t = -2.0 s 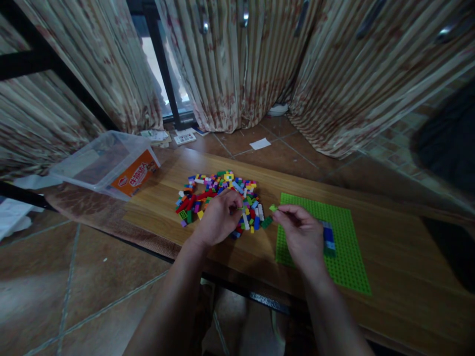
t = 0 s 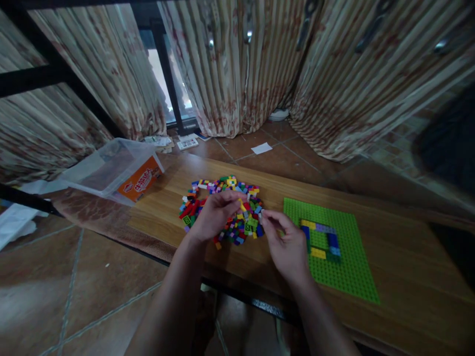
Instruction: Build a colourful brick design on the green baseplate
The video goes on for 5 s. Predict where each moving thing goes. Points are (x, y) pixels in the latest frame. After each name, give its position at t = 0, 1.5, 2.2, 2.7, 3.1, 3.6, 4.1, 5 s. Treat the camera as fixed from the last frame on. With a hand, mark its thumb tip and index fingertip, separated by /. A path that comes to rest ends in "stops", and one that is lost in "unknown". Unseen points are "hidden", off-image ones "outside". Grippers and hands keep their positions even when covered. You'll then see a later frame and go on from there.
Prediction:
small red brick: hidden hidden hidden hidden (236, 217) (245, 217) (249, 215) (245, 218)
left hand: (244, 204)/(248, 200) (211, 205)/(220, 204) (169, 196)/(170, 190) (180, 198)/(189, 197) (224, 197)/(231, 205) (245, 208)/(246, 217) (239, 207)/(244, 212) (238, 208)/(234, 223)
right hand: (265, 220)/(261, 215) (254, 223)/(249, 215) (221, 244)/(215, 235) (221, 225)/(218, 221) (239, 222)/(243, 212) (244, 223)/(240, 210) (246, 221)/(247, 208) (243, 223)/(244, 211)

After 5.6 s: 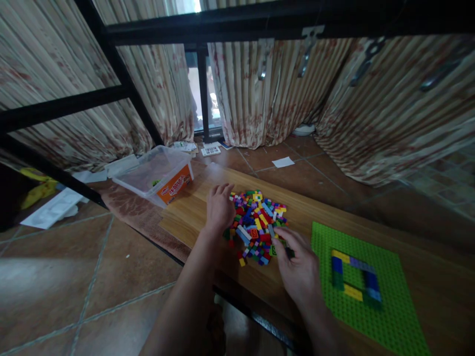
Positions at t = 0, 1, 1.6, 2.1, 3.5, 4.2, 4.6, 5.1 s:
white, yellow and pink brick cluster: hidden (281, 222) (297, 239) (300, 244) hidden hidden hidden hidden
left hand: (228, 201)/(235, 187) (284, 228)/(283, 210) (297, 229)/(296, 240) (300, 232)/(296, 245) (268, 217)/(272, 230) (254, 203)/(261, 190) (254, 205)/(258, 205) (256, 209)/(267, 197)
right hand: (277, 240)/(272, 230) (292, 235)/(290, 227) (303, 233)/(297, 237) (304, 232)/(298, 241) (289, 237)/(282, 233) (295, 242)/(289, 238) (299, 246)/(291, 241) (301, 246)/(292, 241)

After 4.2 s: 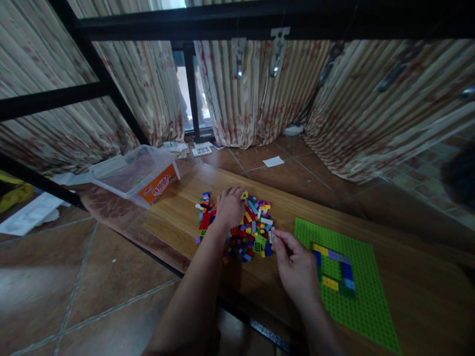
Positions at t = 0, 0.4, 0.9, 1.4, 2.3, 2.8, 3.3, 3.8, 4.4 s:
left hand: (239, 202)/(246, 189) (239, 204)/(243, 204) (241, 208)/(252, 196) (239, 207)/(244, 205) (282, 229)/(278, 221) (287, 231)/(287, 249) (293, 232)/(285, 255) (286, 226)/(278, 251) (232, 213)/(226, 226)
right hand: (275, 239)/(271, 234) (279, 242)/(273, 238) (280, 242)/(274, 237) (281, 245)/(275, 240) (282, 235)/(275, 245) (294, 234)/(283, 248) (298, 234)/(285, 249) (300, 234)/(291, 254) (276, 236)/(280, 250)

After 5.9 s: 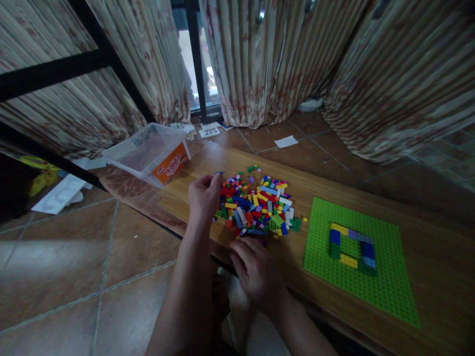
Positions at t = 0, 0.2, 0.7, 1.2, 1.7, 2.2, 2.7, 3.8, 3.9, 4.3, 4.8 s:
lime green brick: hidden hidden hidden (335, 207) (349, 236) (346, 234) hidden hidden hidden hidden hidden
left hand: (221, 175)/(220, 188) (221, 175)/(220, 187) (225, 176)/(224, 187) (239, 180)/(236, 188) (250, 187)/(245, 195) (249, 187)/(244, 195) (250, 188)/(245, 196) (257, 190)/(254, 199) stops
right hand: (235, 254)/(227, 249) (234, 253)/(225, 248) (279, 223)/(277, 216) (340, 217)/(336, 208) (354, 240)/(347, 236) (353, 235)/(347, 233) (349, 229)/(358, 226) (347, 230)/(353, 226) (347, 230)/(353, 225) (420, 236)/(402, 228) (300, 235)/(297, 225)

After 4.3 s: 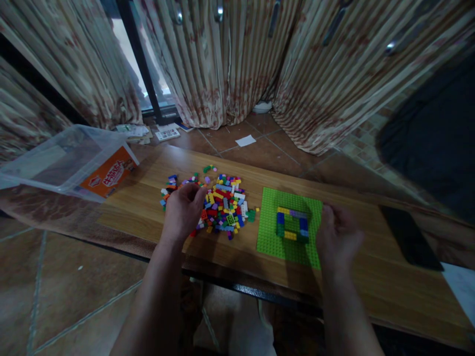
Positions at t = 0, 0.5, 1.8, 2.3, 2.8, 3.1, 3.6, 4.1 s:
left hand: (206, 190)/(203, 199) (206, 190)/(204, 201) (167, 212)/(173, 206) (189, 222)/(196, 208) (193, 215)/(194, 209) (191, 218)/(194, 212) (201, 218)/(200, 211) (208, 219)/(201, 211)
right hand: (330, 209)/(322, 205) (252, 226)/(249, 217) (245, 221)/(244, 218) (244, 221)/(241, 220) stops

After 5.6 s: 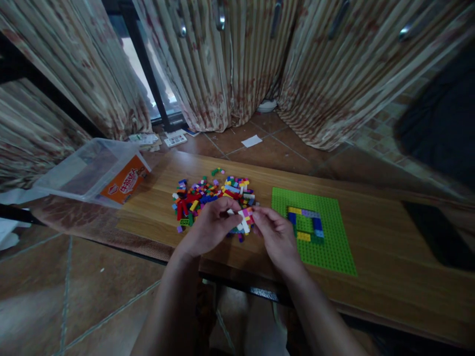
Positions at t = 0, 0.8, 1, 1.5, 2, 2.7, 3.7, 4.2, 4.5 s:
long white brick: (244, 222) (260, 224) (263, 224) (242, 206) (239, 204) (279, 205) (305, 222) stops
small pink brick: (247, 213) (266, 215) (267, 213) hidden hidden hidden hidden hidden hidden
left hand: (245, 217)/(241, 217) (261, 210)/(263, 217) (261, 210)/(265, 218) (240, 194)/(241, 206) (238, 193)/(236, 205) (266, 208)/(266, 206) (268, 213)/(269, 211) stops
right hand: (253, 213)/(249, 212) (270, 205)/(265, 215) (269, 205)/(265, 214) (256, 209)/(252, 214) (259, 207)/(251, 209) (287, 210)/(281, 206) (314, 224)/(307, 222) (321, 219)/(317, 221) (317, 221)/(314, 223)

